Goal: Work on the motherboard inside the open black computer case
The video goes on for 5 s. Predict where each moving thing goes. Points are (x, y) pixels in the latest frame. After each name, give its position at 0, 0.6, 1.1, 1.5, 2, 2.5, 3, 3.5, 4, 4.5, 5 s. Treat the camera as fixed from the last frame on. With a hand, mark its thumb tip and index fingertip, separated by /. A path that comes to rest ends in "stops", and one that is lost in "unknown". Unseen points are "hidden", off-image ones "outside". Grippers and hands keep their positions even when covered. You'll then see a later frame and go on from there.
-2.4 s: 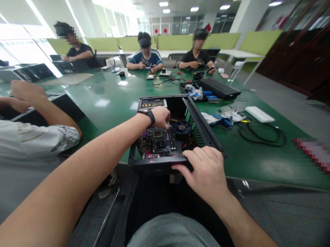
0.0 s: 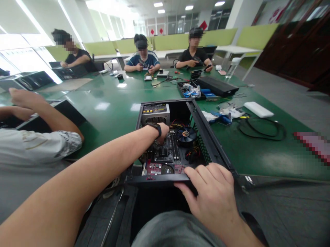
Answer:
open black computer case: (174, 143) (174, 143) (174, 144) (174, 144) (174, 143) (172, 136) (167, 106) (165, 97) (167, 109) (172, 136) (173, 142)
left hand: (160, 145)/(162, 140) (160, 145)/(162, 138) (159, 145)/(162, 138) (159, 146)/(162, 138) (160, 146)/(162, 138) (168, 129)/(165, 124) (155, 97)/(153, 94) (151, 101)/(149, 99) (156, 101)/(154, 98) (164, 134)/(163, 129) (160, 143)/(161, 137)
right hand: (181, 181)/(185, 174) (181, 182)/(185, 173) (181, 182)/(186, 173) (181, 182)/(185, 172) (181, 182)/(185, 172) (177, 163)/(183, 157) (167, 110)/(172, 105) (166, 99)/(169, 94) (165, 117)/(171, 112) (179, 168)/(183, 161) (183, 178)/(185, 171)

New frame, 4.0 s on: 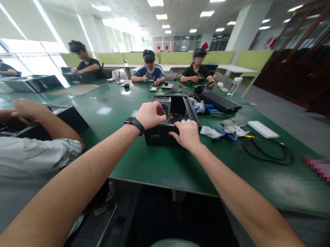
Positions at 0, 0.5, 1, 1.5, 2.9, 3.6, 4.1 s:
open black computer case: (172, 122) (178, 154) (180, 161) stops
coiled black cable: (267, 150) (267, 150) (267, 150) (267, 150) (264, 141) (250, 132) (245, 131)
white and blue work gloves: (224, 130) (224, 130) (224, 130) (224, 130) (224, 130) (224, 130) (219, 125)
left hand: (164, 116)/(162, 113) (169, 150)/(168, 144) (164, 158)/(165, 151) stops
right hand: (171, 132)/(177, 127) (188, 194)/(192, 186) (192, 207)/(194, 199) (192, 208)/(195, 198) (240, 142)/(244, 142) (225, 131)/(228, 129) (203, 141)/(205, 137)

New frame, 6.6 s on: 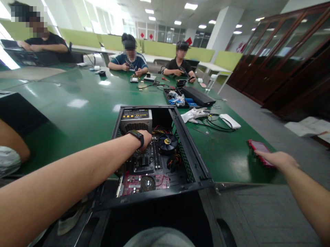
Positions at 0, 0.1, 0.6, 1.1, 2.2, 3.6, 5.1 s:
open black computer case: (154, 153) (154, 153) (154, 153) (154, 153) (155, 151) (156, 151) (148, 107)
red smartphone: (260, 152) (253, 149) (232, 146) (233, 149) stops
left hand: (142, 152)/(145, 145) (142, 152)/(145, 145) (141, 153)/(144, 145) (141, 154)/(145, 145) (140, 152)/(144, 143) (140, 153)/(143, 145) (136, 105)/(133, 103)
right hand: (259, 145)/(266, 146) (255, 146)/(261, 147) (235, 147)/(239, 147) (229, 131)/(238, 128) (151, 211)/(165, 183) (155, 204)/(163, 189) (147, 110)/(152, 105)

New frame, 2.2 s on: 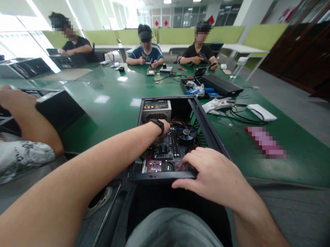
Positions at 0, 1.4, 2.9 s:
open black computer case: (175, 140) (176, 140) (166, 99)
left hand: (160, 141)/(163, 133) (160, 141)/(162, 135) (157, 96)/(154, 94)
right hand: (175, 188)/(187, 168) (178, 183)/(184, 172) (166, 102)/(171, 97)

